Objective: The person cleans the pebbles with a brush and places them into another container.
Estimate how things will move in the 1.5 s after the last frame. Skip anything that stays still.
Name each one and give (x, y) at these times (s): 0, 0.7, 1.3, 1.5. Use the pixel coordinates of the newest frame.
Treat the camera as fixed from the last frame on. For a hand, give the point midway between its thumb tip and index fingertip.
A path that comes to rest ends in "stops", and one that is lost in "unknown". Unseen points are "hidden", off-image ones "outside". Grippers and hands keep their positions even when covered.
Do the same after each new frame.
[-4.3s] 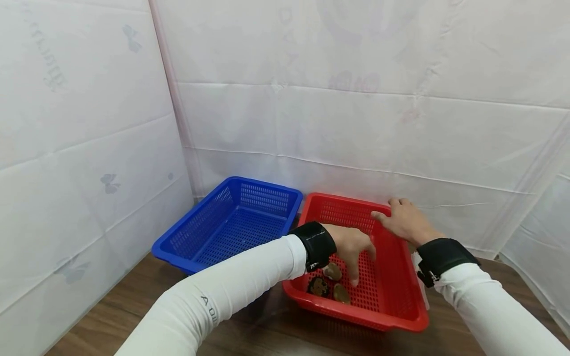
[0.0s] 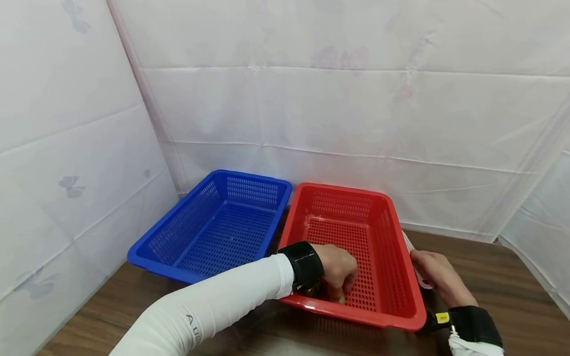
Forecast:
pink brush with white bristles: (413, 257) (422, 247) (425, 237) hidden
right hand: (405, 261) (409, 248) (412, 239) unknown

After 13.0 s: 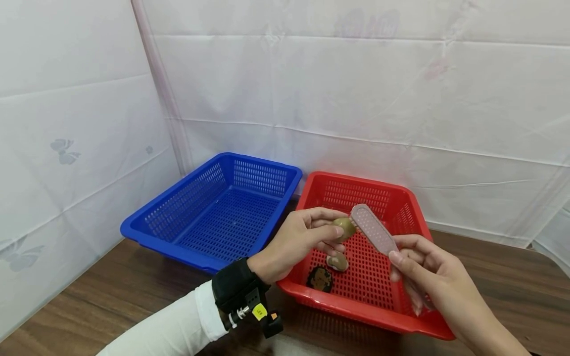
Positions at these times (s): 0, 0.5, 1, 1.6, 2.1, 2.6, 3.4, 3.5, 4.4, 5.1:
pink brush with white bristles: (387, 244) (390, 242) (384, 250) (390, 242) (384, 248) (391, 240) (386, 247) (379, 254) stops
left hand: (339, 224) (334, 216) (333, 213) (332, 214) (334, 217) (333, 217) (332, 216) (332, 216) (337, 219) (340, 220)

